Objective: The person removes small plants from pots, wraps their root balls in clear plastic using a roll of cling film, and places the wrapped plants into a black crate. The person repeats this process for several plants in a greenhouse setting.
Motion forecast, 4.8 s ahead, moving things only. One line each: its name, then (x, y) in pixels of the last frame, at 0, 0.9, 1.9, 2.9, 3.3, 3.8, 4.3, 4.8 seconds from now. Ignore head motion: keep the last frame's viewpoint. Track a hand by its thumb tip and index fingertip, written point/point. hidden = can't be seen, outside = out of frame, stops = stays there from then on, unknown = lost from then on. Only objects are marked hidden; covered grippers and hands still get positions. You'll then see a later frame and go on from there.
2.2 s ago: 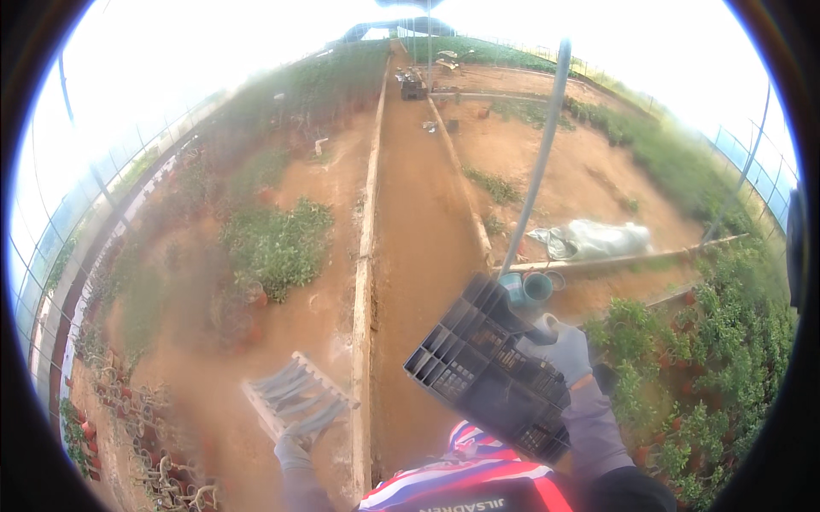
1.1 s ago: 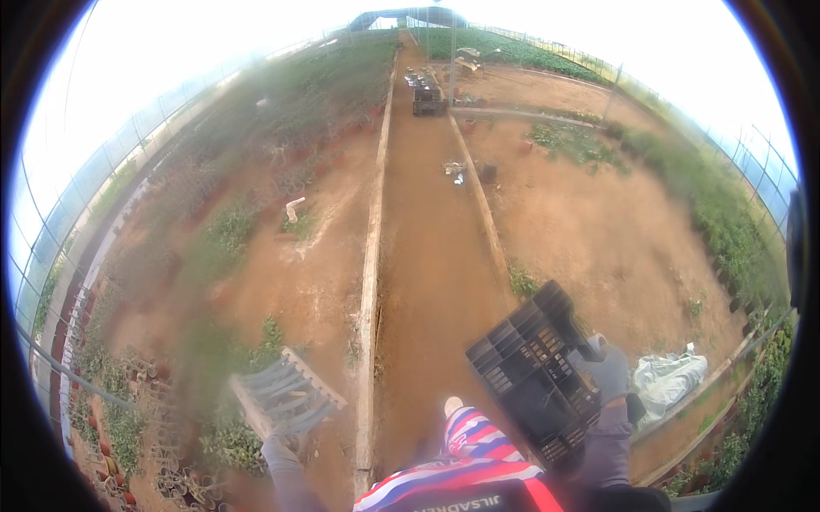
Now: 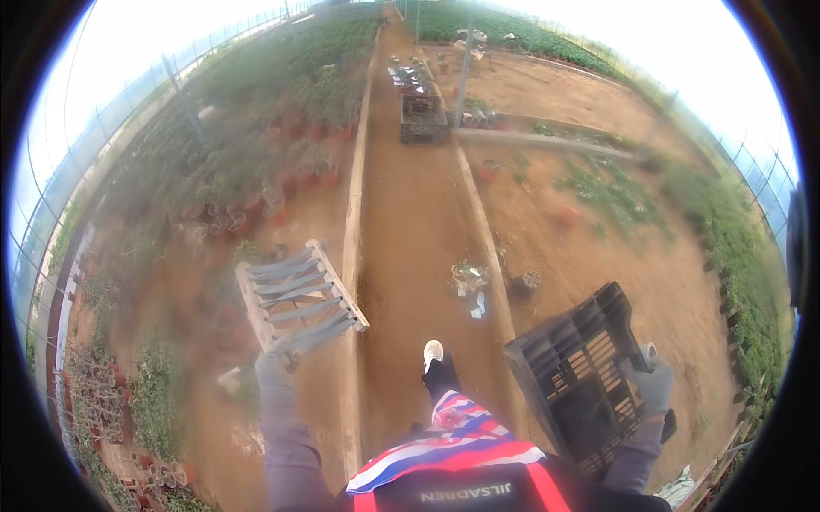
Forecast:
black plastic crate: (589, 378) (480, 119) (434, 56) (425, 28) (419, 23) (414, 26) (409, 38) (410, 53)
wooden folding stool with gray straps: (300, 300) (311, 122) (327, 60) (337, 39) (347, 28) (354, 30) (368, 41) (370, 51)
roll of cling film: (646, 355) (489, 75) (439, 31) (429, 10) (422, 8) (412, 11) (407, 22) (411, 45)
left hand: (281, 351)/(279, 349) (307, 124)/(305, 126) (327, 58)/(326, 60) (337, 38)/(336, 40) (347, 27)/(346, 28) (351, 29)/(351, 29) (368, 34)/(367, 35) (372, 41)/(370, 43)
right hand: (626, 367)/(635, 366) (479, 79)/(490, 81) (435, 34)/(438, 34) (426, 12)/(429, 12) (420, 9)/(422, 10) (409, 12)/(412, 12) (406, 24)/(408, 23) (413, 46)/(412, 45)

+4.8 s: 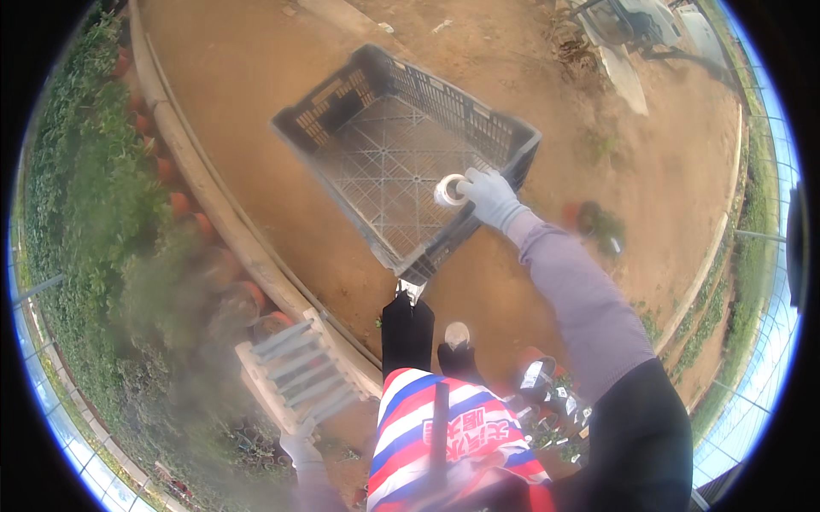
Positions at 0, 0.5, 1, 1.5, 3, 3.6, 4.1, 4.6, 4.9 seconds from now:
black plastic crate: (404, 160) (416, 191) (411, 188) (410, 194) (410, 194) (429, 198) (443, 194) (515, 273) (515, 273)
wooden folding stool with gray straps: (304, 374) (278, 332) (313, 346) (349, 360) (473, 365) hidden hidden hidden hidden
roll of cling film: (450, 191) (477, 239) (481, 244) (537, 354) (517, 334) (559, 315) (528, 328) (509, 345) (510, 344)
left hand: (310, 420)/(297, 409) (276, 378)/(261, 363) (282, 393)/(272, 375) (312, 399)/(303, 382) (435, 297)/(429, 282) (448, 253)/(445, 242) (460, 244)/(456, 231) (606, 346)/(610, 335) (530, 337)/(529, 335)
right hand: (473, 198)/(463, 192) (490, 248)/(484, 243) (484, 257)/(483, 250) (534, 354)/(531, 356) (506, 341)/(509, 343) (550, 322)/(553, 322) (522, 331)/(523, 331) (503, 343)/(504, 345) (515, 364)/(510, 364)

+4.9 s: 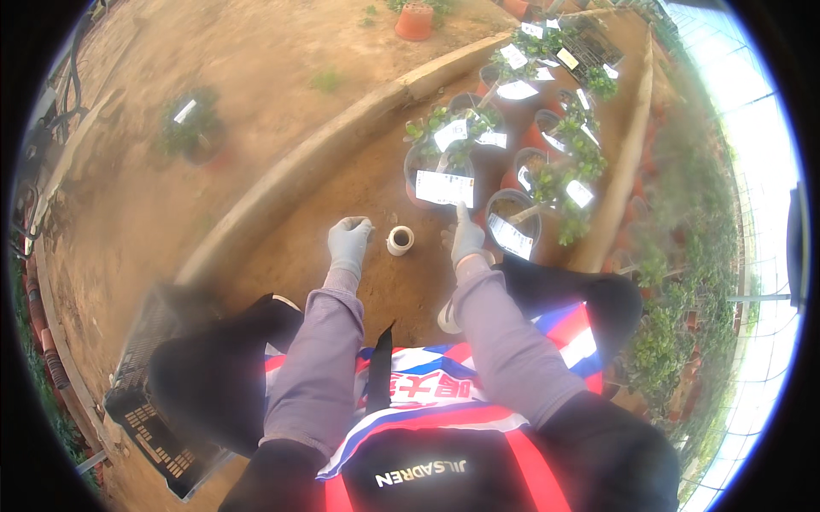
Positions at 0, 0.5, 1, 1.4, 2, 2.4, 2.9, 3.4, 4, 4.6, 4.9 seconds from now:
small staked plant tagged 206: (446, 137) (446, 137) (442, 139) (388, 113) (289, 178) (251, 205) (253, 206) (261, 194) (270, 185) (278, 183) (277, 184)
terracotta-colored plastic pot: (437, 173) (437, 173) (432, 175) (400, 178) (342, 216) (327, 218) (335, 220) (338, 219) (340, 218) (348, 211) (344, 218)
white printed paper label: (445, 188) (436, 255) (430, 259) stops
small green weed clump: hidden (451, 186) (445, 181) (417, 176) (355, 209) (344, 211) (354, 209) (356, 203) (358, 200) (430, 220) (430, 220)
left hand: (368, 220)/(368, 220) (367, 211)/(368, 209) (373, 231)/(373, 227) (352, 219)/(342, 210) (330, 230)/(311, 209) (329, 213)/(322, 218) (343, 217)/(333, 218) (347, 214)/(336, 214) stops
right hand: (445, 213)/(451, 216) (462, 259)/(462, 264) (439, 191)/(442, 190) (413, 190)/(411, 185) (363, 229)/(360, 222) (348, 228)/(363, 205) (363, 206)/(367, 199) (365, 206)/(370, 196) (369, 199)/(362, 189) (343, 245)/(353, 244) (361, 230)/(369, 228)

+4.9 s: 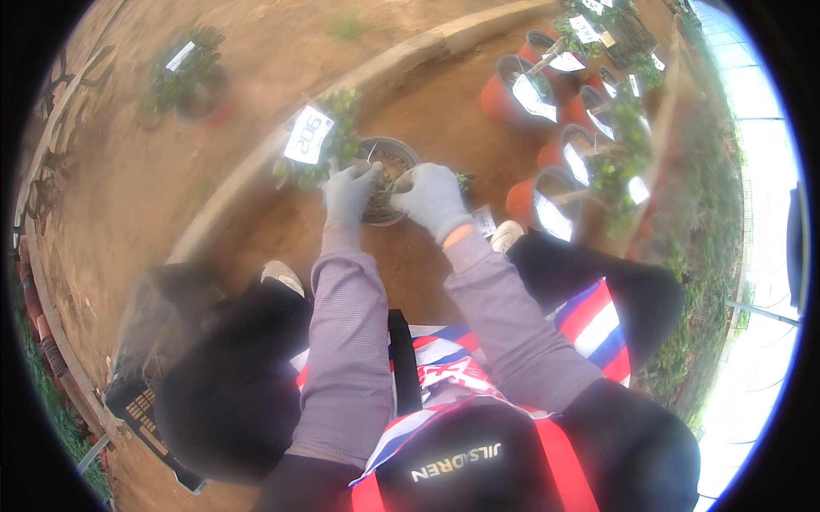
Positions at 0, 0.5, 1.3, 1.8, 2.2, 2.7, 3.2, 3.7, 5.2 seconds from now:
small staked plant tagged 206: (320, 141) (308, 147) (252, 219) (265, 234) (252, 240) (248, 210) (238, 228) hidden (229, 145)
terracotta-colored plastic pot: (383, 180) (380, 182) (356, 216) (372, 239) (360, 225) (353, 219) (333, 191) (408, 99) (405, 113)
left hand: (378, 172)/(368, 172) (371, 172)/(363, 173) (329, 206)/(325, 205) (345, 233)/(341, 235) (338, 223)/(326, 217) (325, 207)/(322, 204) unknown
right hand: (399, 194)/(406, 192) (486, 173)/(493, 168) (388, 190)/(400, 201) (413, 212)/(405, 220) (399, 188)/(389, 199) (378, 187)/(369, 186) (380, 189)/(372, 84) (449, 82)/(456, 28) (368, 190)/(354, 167)

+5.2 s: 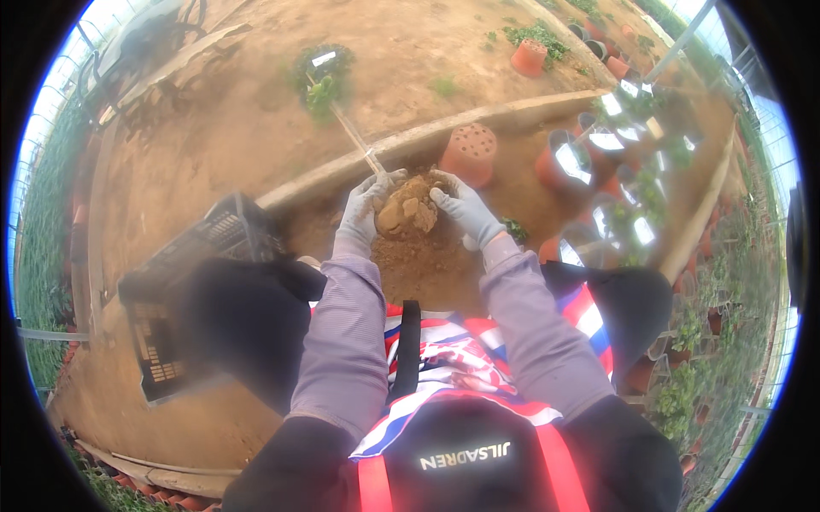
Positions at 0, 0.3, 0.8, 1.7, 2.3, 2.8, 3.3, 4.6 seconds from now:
roll of cling film: (476, 234) (476, 234) (476, 234) (476, 234) (476, 234) (465, 232) (449, 177) (444, 206)
small staked plant tagged 206: (346, 125) (361, 122) (369, 116) (335, 112) (345, 122) (367, 128) (377, 118) (337, 116)
left hand: (386, 175)/(399, 171) (392, 168)/(400, 169) (395, 170)/(405, 160) (391, 163)/(391, 151) (387, 177)/(389, 163) (402, 184)/(399, 174) (413, 179)/(418, 174) (400, 156)/(402, 152)
right hand: (429, 187)/(423, 174) (402, 192)/(417, 173) (422, 170)/(419, 169) (398, 206)/(413, 150) (429, 158)/(442, 150) (465, 234)/(479, 214) (459, 182)/(463, 164) (447, 168)/(447, 166)

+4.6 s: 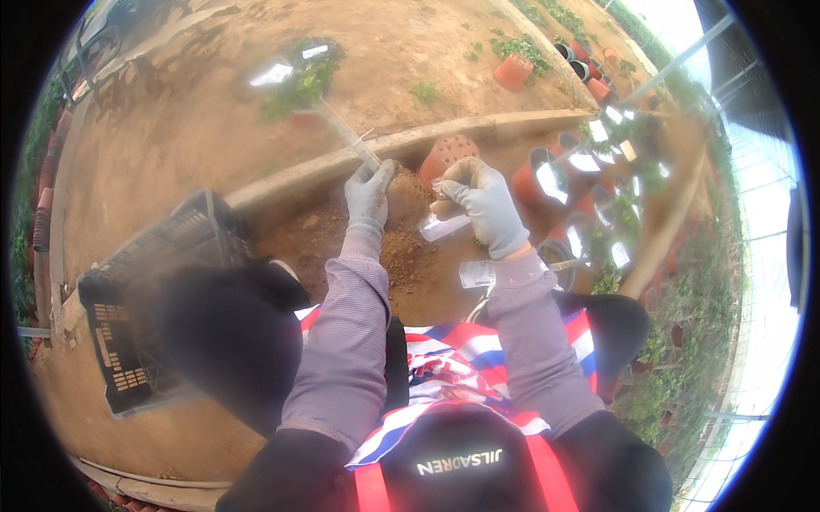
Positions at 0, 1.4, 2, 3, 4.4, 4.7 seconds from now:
roll of cling film: (445, 224) (411, 258) (445, 242) (511, 129) (461, 245) (524, 103)
small staked plant tagged 206: (328, 115) (305, 114) (331, 64) (406, 27) outside (436, 14)
left hand: (391, 164)/(391, 160) (369, 160)/(371, 158) (394, 115)/(395, 118) (448, 138)/(451, 127) (422, 97)/(416, 91) (446, 125)/(442, 107)
right hand: (445, 183)/(445, 181) (418, 253)/(412, 256) (446, 245)/(440, 211) (479, 149)/(482, 127) (442, 240)/(453, 190) (490, 143)/(483, 126)

